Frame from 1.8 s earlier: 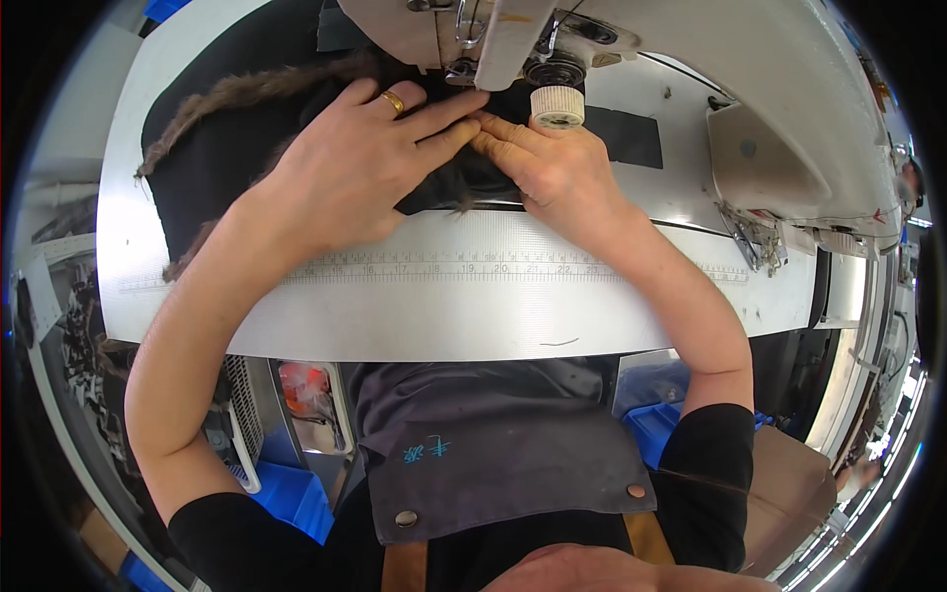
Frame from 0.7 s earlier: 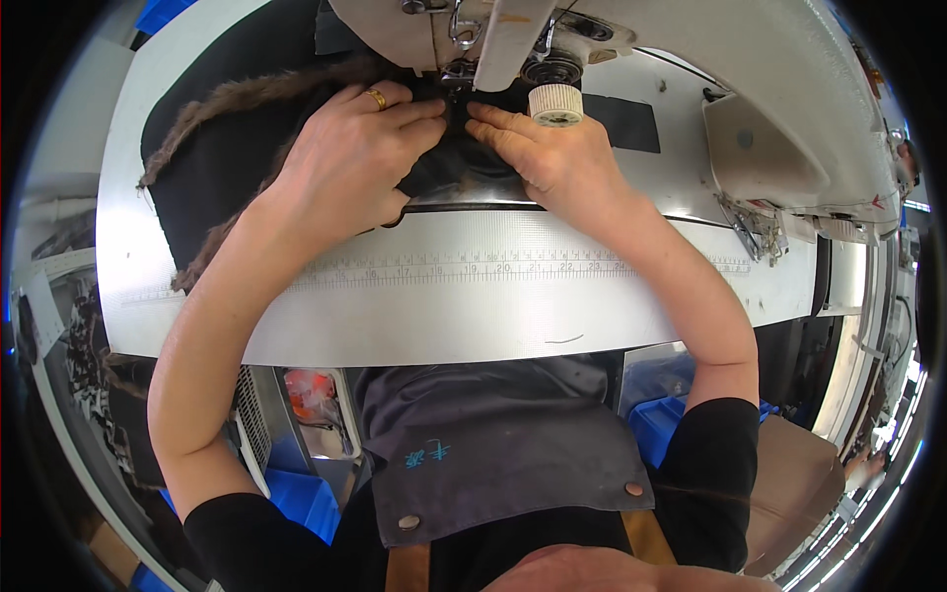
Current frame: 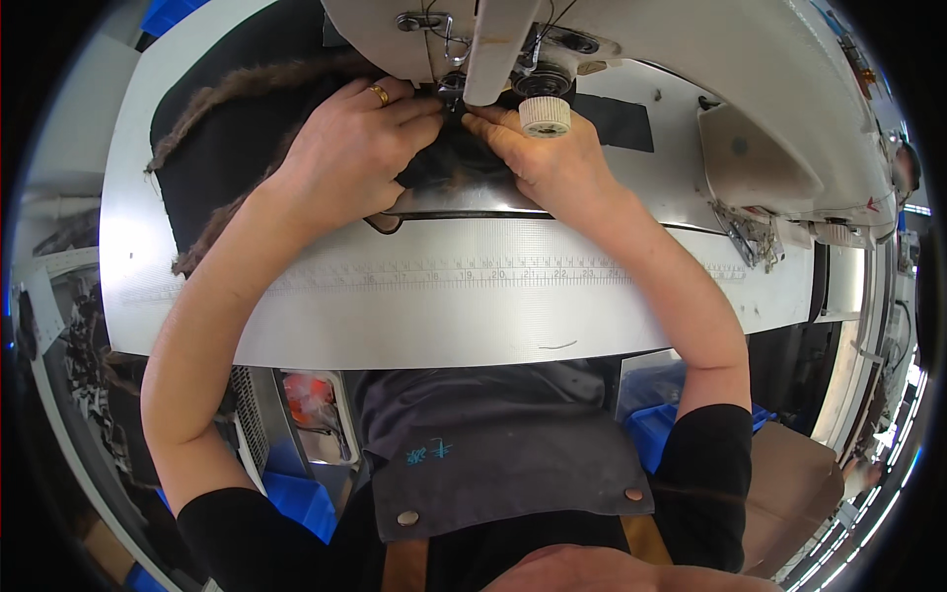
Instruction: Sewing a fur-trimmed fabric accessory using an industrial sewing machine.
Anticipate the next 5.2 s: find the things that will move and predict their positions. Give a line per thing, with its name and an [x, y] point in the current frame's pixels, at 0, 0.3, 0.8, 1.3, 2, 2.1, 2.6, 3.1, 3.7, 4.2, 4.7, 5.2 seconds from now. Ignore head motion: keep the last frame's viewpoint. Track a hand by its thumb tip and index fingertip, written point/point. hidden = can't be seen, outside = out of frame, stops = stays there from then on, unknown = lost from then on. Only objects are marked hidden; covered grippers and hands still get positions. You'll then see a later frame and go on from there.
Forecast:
black fur-trimmed fabric accessory with straps: [355, 110] [356, 105] [361, 126] [372, 160] [365, 137] [362, 136] [351, 137] [352, 135] [358, 141] [359, 141] [358, 134] [361, 132]
left hand: [390, 161]/[424, 126] [389, 162]/[424, 121] [381, 208]/[402, 139] [389, 252]/[457, 138] [387, 239]/[423, 174] [375, 216]/[420, 165] [384, 221]/[411, 161] [382, 221]/[424, 130] [383, 209]/[415, 131] [384, 203]/[414, 141] [365, 193]/[406, 143] [369, 185]/[412, 138]
right hand: [515, 148]/[480, 130] [521, 151]/[472, 117] [473, 203]/[465, 171] [519, 233]/[509, 224] [502, 205]/[475, 183] [507, 210]/[474, 183] [486, 195]/[450, 138] [483, 199]/[458, 163] [504, 205]/[457, 161] [495, 179]/[472, 148] [492, 180]/[464, 151] [498, 177]/[476, 152]

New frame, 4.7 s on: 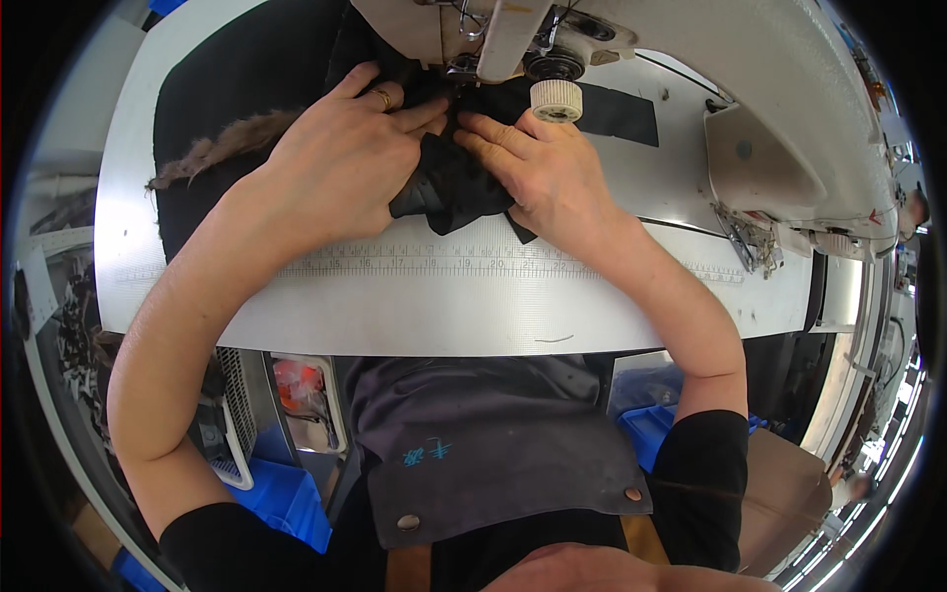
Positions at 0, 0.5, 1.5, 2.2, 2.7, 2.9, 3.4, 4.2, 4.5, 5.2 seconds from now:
black fur-trimmed fabric accessory with straps: [363, 115] [365, 114] [364, 116] [369, 104] [364, 101] [362, 90] [361, 104] [362, 91] [358, 87] [361, 120]
left hand: [366, 176]/[410, 127] [371, 168]/[417, 123] [370, 175]/[419, 123] [378, 165]/[421, 116] [376, 168]/[420, 119] [378, 158]/[420, 109] [395, 157]/[415, 137] [399, 143]/[424, 118] [388, 145]/[416, 107] [409, 215]/[425, 199]
right hand: [496, 169]/[469, 138] [502, 166]/[481, 140] [502, 171]/[479, 138] [500, 160]/[480, 133] [500, 161]/[483, 140] [504, 150]/[497, 139] [502, 160]/[477, 137] [531, 148]/[475, 113] [485, 165]/[471, 118] [490, 184]/[478, 142]

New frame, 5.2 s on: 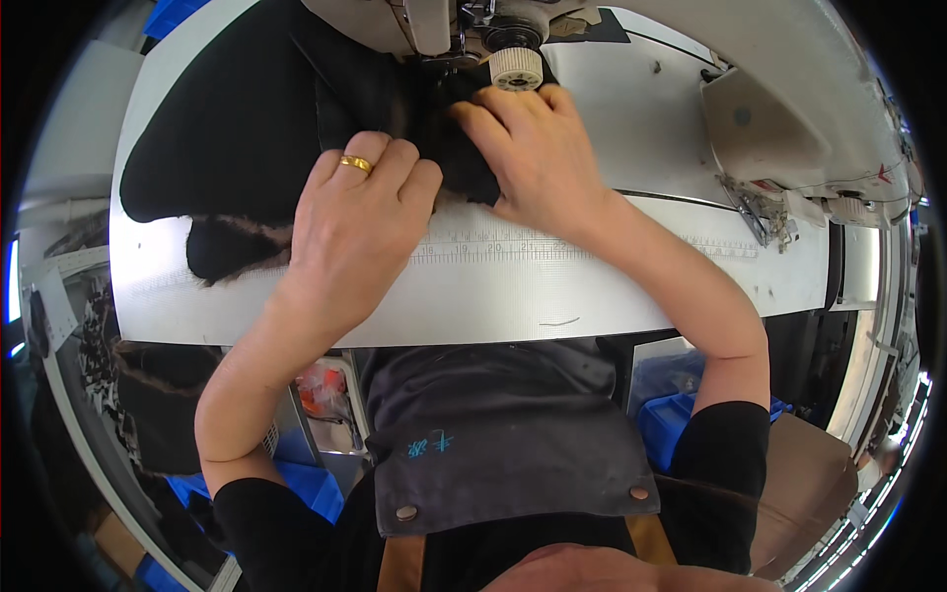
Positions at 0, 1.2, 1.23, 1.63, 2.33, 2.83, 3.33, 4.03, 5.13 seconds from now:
left hand: [401, 205]/[414, 187] [407, 206]/[422, 178] [411, 212]/[426, 186] [369, 212]/[440, 140] [383, 190]/[398, 164] [390, 187]/[403, 169] [386, 192]/[408, 161] [376, 188]/[448, 101] [376, 159]/[417, 108]
right hand: [483, 170]/[465, 129] [620, 149]/[612, 117] [600, 157]/[588, 112] [474, 182]/[466, 167] [483, 189]/[461, 163] [461, 269]/[468, 254] [502, 229]/[476, 168] [475, 176]/[462, 150] [518, 160]/[469, 131]

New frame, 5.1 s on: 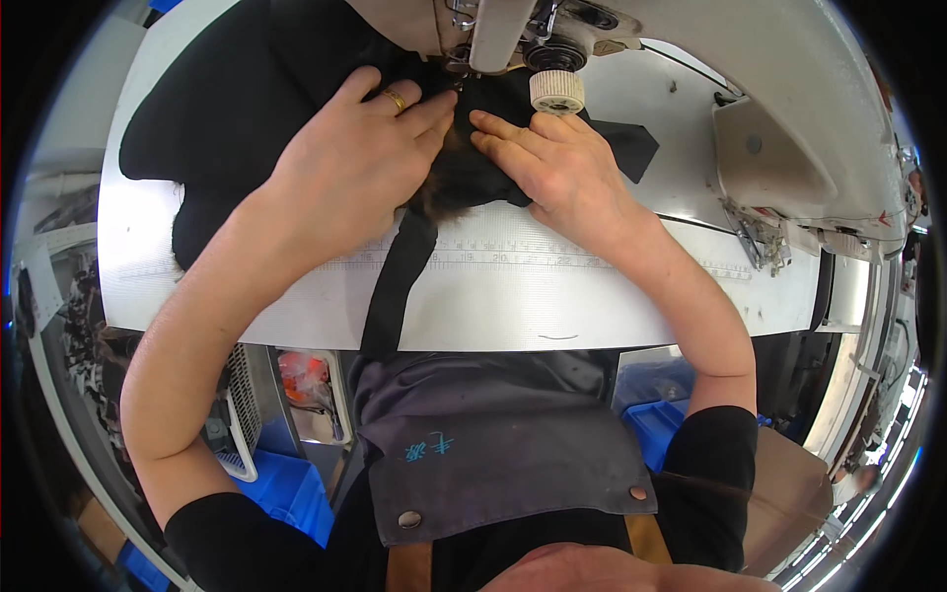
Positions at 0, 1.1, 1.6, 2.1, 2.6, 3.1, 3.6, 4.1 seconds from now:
black fur-trimmed fabric accessory with straps: [363, 107] [360, 93] [363, 103] [361, 97] [361, 93] [360, 87] [361, 81] [342, 97]
left hand: [384, 156]/[431, 106] [386, 138]/[434, 91] [392, 153]/[428, 113] [394, 139]/[421, 114] [395, 132]/[422, 109] [396, 125]/[422, 105] [396, 110]/[424, 92] [160, 116]/[151, 90]
right hand: [528, 168]/[482, 135] [535, 146]/[495, 117] [514, 151]/[480, 122] [511, 146]/[478, 123] [509, 142]/[483, 122] [514, 137]/[488, 119] [515, 120]/[501, 113] [473, 180]/[487, 110]

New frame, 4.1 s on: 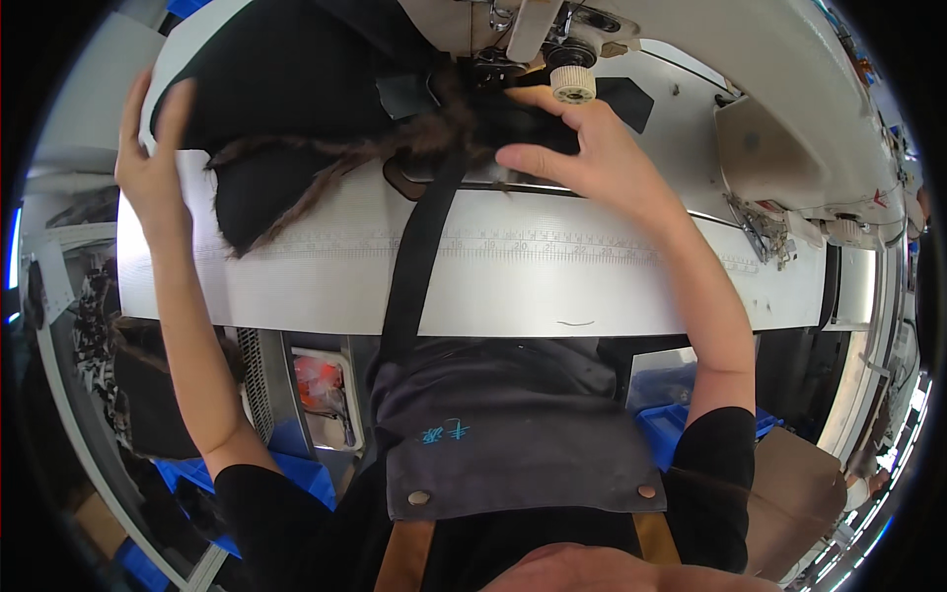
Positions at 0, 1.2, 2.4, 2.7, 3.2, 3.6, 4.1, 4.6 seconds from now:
black fur-trimmed fabric accessory with straps: [370, 96] [412, 131] [402, 130] [408, 134] [385, 142] [403, 132] stops
left hand: [192, 106]/[182, 83] [280, 177]/[304, 90] [397, 249]/[420, 154] [432, 141]/[454, 102] [210, 31]/outside [431, 230]/[440, 155] [454, 221]/[486, 111] [454, 234]/[446, 110]
right hand: [493, 173]/[504, 111] [442, 344]/[409, 316] [520, 216]/[519, 199] [518, 212]/[516, 198] [513, 207]/[514, 201] [524, 211]/[517, 191] [513, 189]/[485, 158] [530, 206]/[489, 155]

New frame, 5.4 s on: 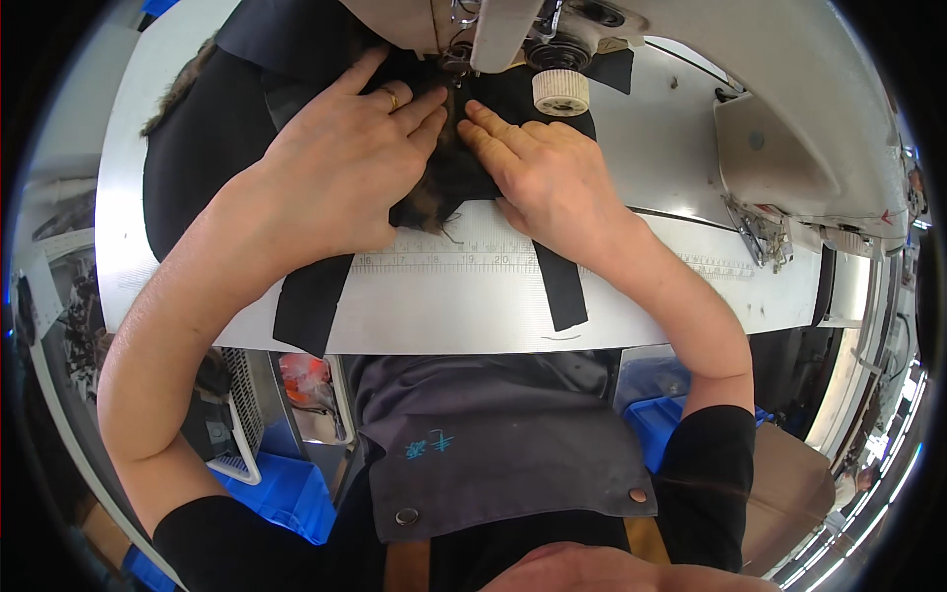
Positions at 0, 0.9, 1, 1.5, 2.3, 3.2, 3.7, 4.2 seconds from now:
left hand: [373, 194]/[424, 103] [384, 181]/[434, 105] [381, 181]/[433, 108] [374, 171]/[431, 106] [376, 164]/[437, 94] [369, 172]/[424, 109] [381, 159]/[420, 115] [381, 151]/[419, 106]
right hand: [506, 174]/[471, 126] [519, 181]/[475, 114] [519, 173]/[472, 116] [506, 163]/[484, 135] [497, 154]/[491, 130] [512, 156]/[477, 128] [522, 157]/[473, 125] [525, 148]/[472, 114]

